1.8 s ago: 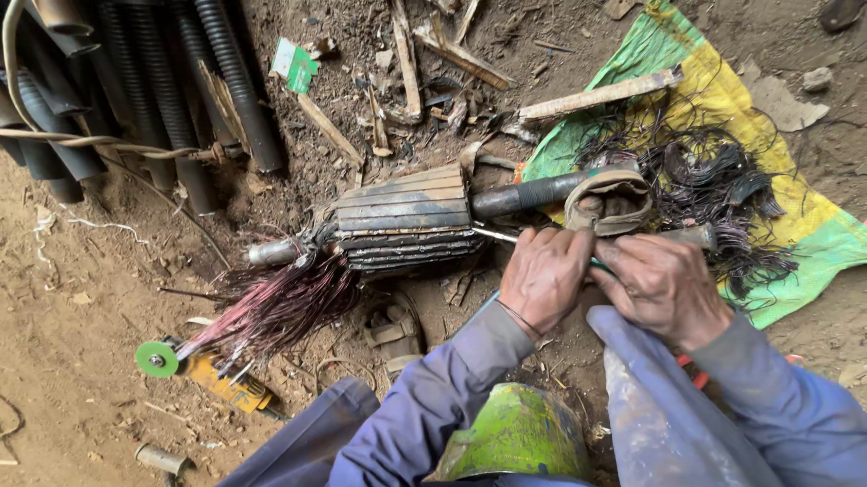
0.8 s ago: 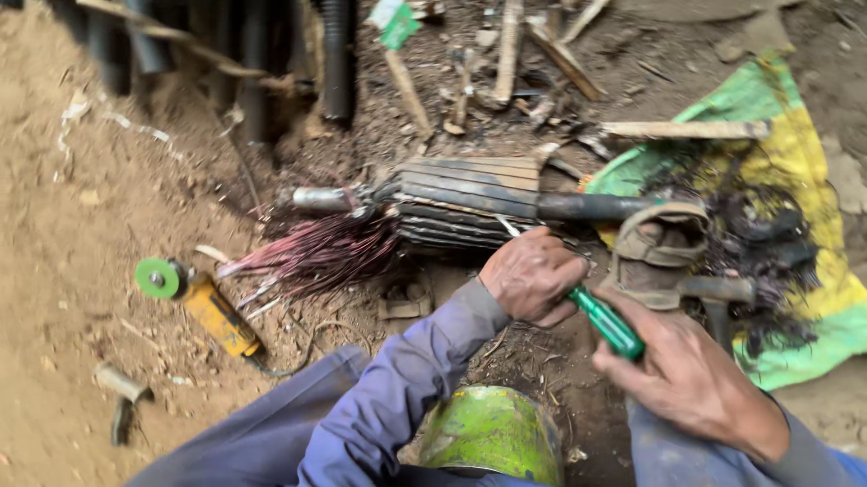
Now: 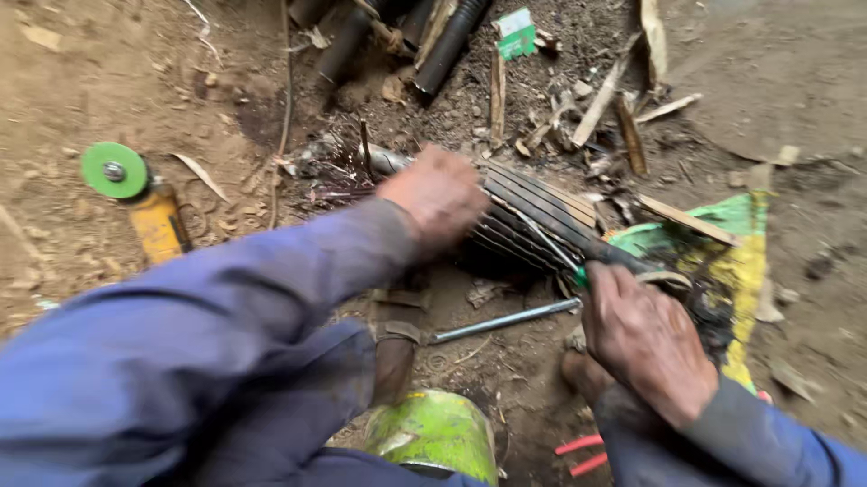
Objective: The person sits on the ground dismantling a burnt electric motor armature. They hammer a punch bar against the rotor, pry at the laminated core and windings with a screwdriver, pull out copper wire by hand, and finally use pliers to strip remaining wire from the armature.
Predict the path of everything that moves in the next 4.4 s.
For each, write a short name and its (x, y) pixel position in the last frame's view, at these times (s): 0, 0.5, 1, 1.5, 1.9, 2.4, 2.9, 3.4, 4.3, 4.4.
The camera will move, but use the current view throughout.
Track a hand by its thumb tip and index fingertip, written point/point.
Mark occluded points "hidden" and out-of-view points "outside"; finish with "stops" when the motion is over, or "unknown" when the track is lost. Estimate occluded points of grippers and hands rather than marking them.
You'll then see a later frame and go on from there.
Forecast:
green-handled screwdriver: (569, 264) (603, 274) (592, 318) (577, 355) (564, 341) (559, 328) (584, 326) (596, 316) (587, 146) (571, 143)
steel hammer with dark handle: hidden hidden hidden (666, 357) (667, 358) outside outside (647, 417) (700, 329) (692, 327)
left hand: (456, 218)/(458, 209) (427, 198)/(446, 158) (595, 355)/(640, 337) (571, 388)/(580, 376) (558, 379)/(571, 364) (557, 366)/(562, 348) (604, 363)/(590, 341) (619, 343)/(605, 329) (617, 139)/(601, 151) (606, 131)/(594, 143)
right hand: (589, 299)/(592, 274) (620, 296)/(613, 263) (617, 344)/(631, 335) (629, 371)/(661, 387) (639, 374)/(671, 387) (829, 444)/(855, 464) (584, 446)/(593, 428) (623, 432)/(629, 435) (685, 359)/(707, 341) (673, 353)/(695, 341)

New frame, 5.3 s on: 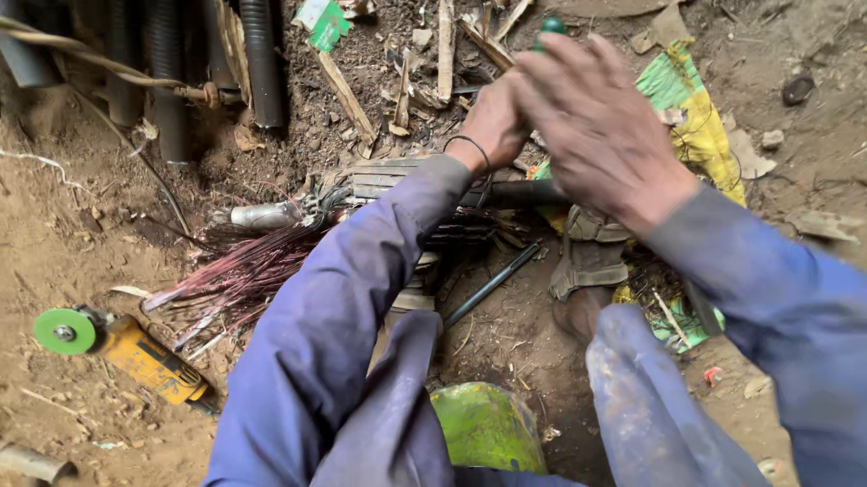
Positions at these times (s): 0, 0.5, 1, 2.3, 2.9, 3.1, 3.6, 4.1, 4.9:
green-handled screwdriver: (522, 101) (531, 219) (578, 199) (570, 234) (569, 236) (569, 238) (571, 235) (580, 234) (572, 237)
left hand: (541, 103)/(535, 100) (440, 146)/(435, 144) (487, 227)/(486, 210) (453, 226)/(464, 215) (447, 222)/(458, 209) (445, 211)/(448, 204) (358, 193)/(365, 197) (292, 187)/(293, 190) (434, 239)/(452, 209)
right hand: (555, 130)/(530, 82) (523, 203)/(557, 208) (559, 208)/(575, 213) (554, 252)/(568, 257) (555, 256)/(569, 263) stops

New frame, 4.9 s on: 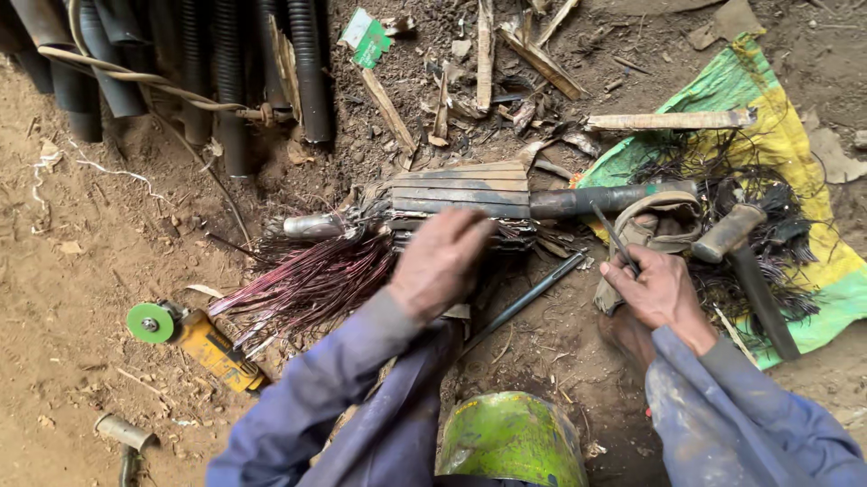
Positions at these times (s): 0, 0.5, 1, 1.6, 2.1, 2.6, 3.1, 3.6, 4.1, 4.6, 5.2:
green-handled screwdriver: (620, 246) (632, 246) (636, 244) (650, 240) (655, 245) (636, 244) (626, 243) (629, 250) (574, 241) (603, 243) (607, 249)
left hand: (470, 250)/(488, 220) (489, 219)/(491, 220) (482, 256)/(440, 178) (517, 237)/(474, 162) (397, 184)/(404, 192) (460, 264)/(452, 244) (454, 291)/(449, 279) (437, 241)/(410, 258) (374, 246)/(370, 228) (493, 315)/(514, 272) (573, 269)/(592, 234)
right hand: (605, 268)/(620, 275) (613, 268)/(626, 272) (617, 265)/(630, 268) (629, 261)/(641, 263) (631, 268)/(643, 268) (616, 264)/(627, 265) (609, 263)/(623, 265) (611, 270)/(625, 274) (587, 252)/(587, 246) (577, 244)/(571, 224) (579, 259)/(581, 244)

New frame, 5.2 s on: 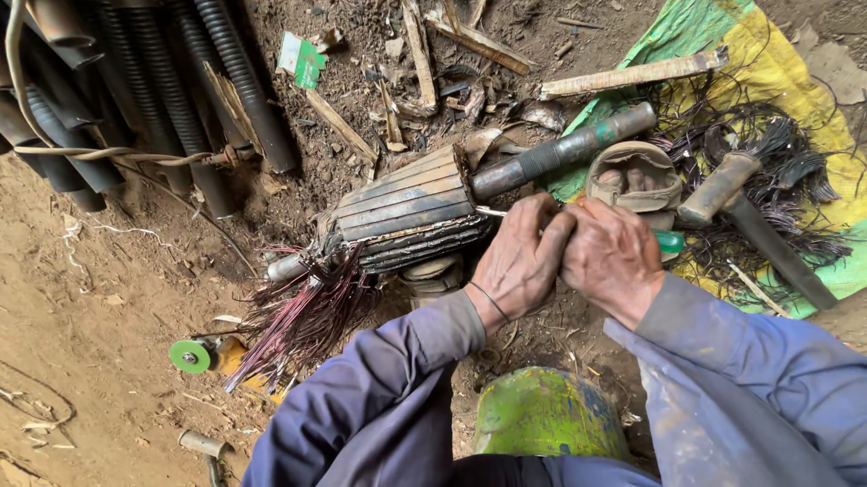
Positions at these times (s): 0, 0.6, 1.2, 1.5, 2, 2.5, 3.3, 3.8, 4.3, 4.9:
green-handled screwdriver: (589, 227) (556, 238) (640, 164) (644, 164) (576, 231) (547, 255) (535, 244) (546, 270) (560, 244) (550, 237)
left hand: (556, 254)/(568, 217) (524, 281)/(525, 230) (416, 288)/(413, 277) (450, 291)/(450, 272) (463, 289)/(463, 273) (474, 288)/(472, 273) (453, 222)/(432, 184) (464, 209)/(441, 171) (481, 197)/(463, 160) (478, 196)/(463, 161)
right hand: (565, 240)/(565, 225) (545, 264)/(550, 253) (647, 183)/(657, 177) (644, 179)/(655, 172) (605, 253)/(586, 224) (565, 270)/(551, 255) (548, 259)/(531, 239) (553, 308)/(531, 253) (575, 277)/(562, 233) (565, 278)/(562, 238)

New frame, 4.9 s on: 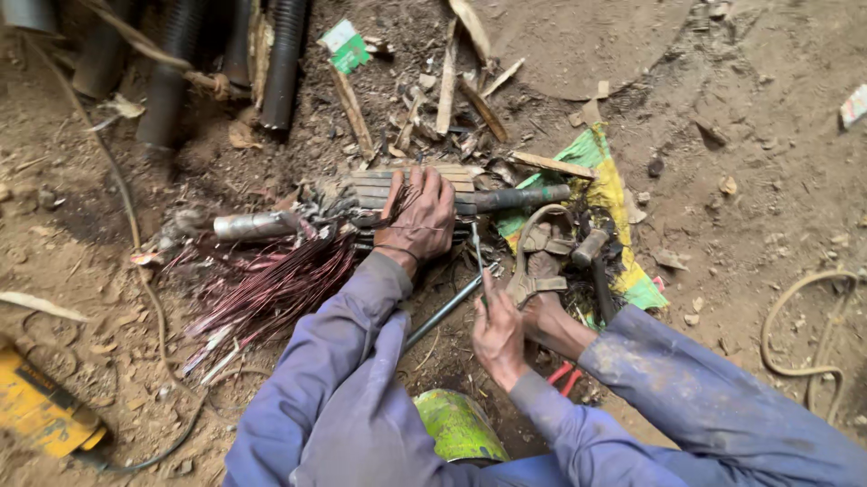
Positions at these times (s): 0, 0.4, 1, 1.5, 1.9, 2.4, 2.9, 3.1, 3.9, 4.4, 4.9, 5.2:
green-handled screwdriver: (481, 264) (489, 274) (524, 235) (784, 333) hidden hidden hidden hidden (659, 248) (511, 249) (503, 249) (498, 256)
left hand: (446, 214)/(441, 183) (446, 211)/(439, 183) (443, 216)/(445, 183) (467, 247)/(470, 232) (411, 279)/(417, 273) (320, 199)/(338, 207) (383, 233)/(383, 211) (393, 227)/(393, 237) (343, 230)/(343, 227) (493, 285)/(508, 248) (488, 257)/(498, 229) (487, 276)/(489, 235)
right hand: (486, 300)/(492, 265) (486, 287)/(490, 255) (518, 255)/(519, 247) (579, 284)/(572, 267) (504, 309)/(498, 297) (499, 305)/(491, 291) (498, 304)/(487, 289) (501, 307)/(489, 291) (613, 245)/(599, 217) (532, 266)/(517, 248) (514, 262)/(508, 252) (504, 267)/(497, 257)

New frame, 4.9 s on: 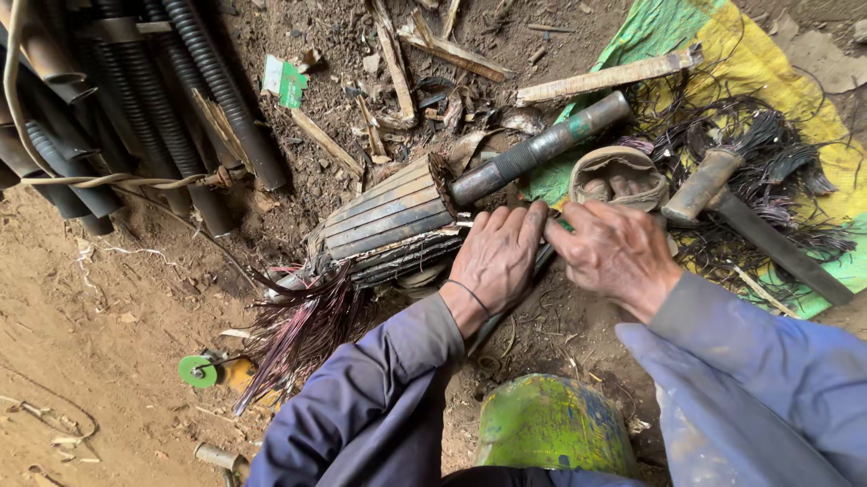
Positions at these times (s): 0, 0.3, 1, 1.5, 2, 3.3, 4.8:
green-handled screwdriver: (549, 227) (537, 243) (580, 232) (587, 227) (606, 229) (621, 205) (567, 214)
left hand: (527, 244)/(535, 204) (518, 276)/(512, 223) (433, 259)/(439, 242) (406, 277)/(391, 242) (438, 250)/(430, 229) (349, 281)/(362, 282) (559, 243)/(561, 185)
right hand: (568, 241)/(558, 229) (554, 252)/(542, 240) (594, 248)/(587, 226) (599, 249)/(594, 225) (601, 240)/(602, 216) (623, 231)/(623, 204) (594, 235)/(594, 230)

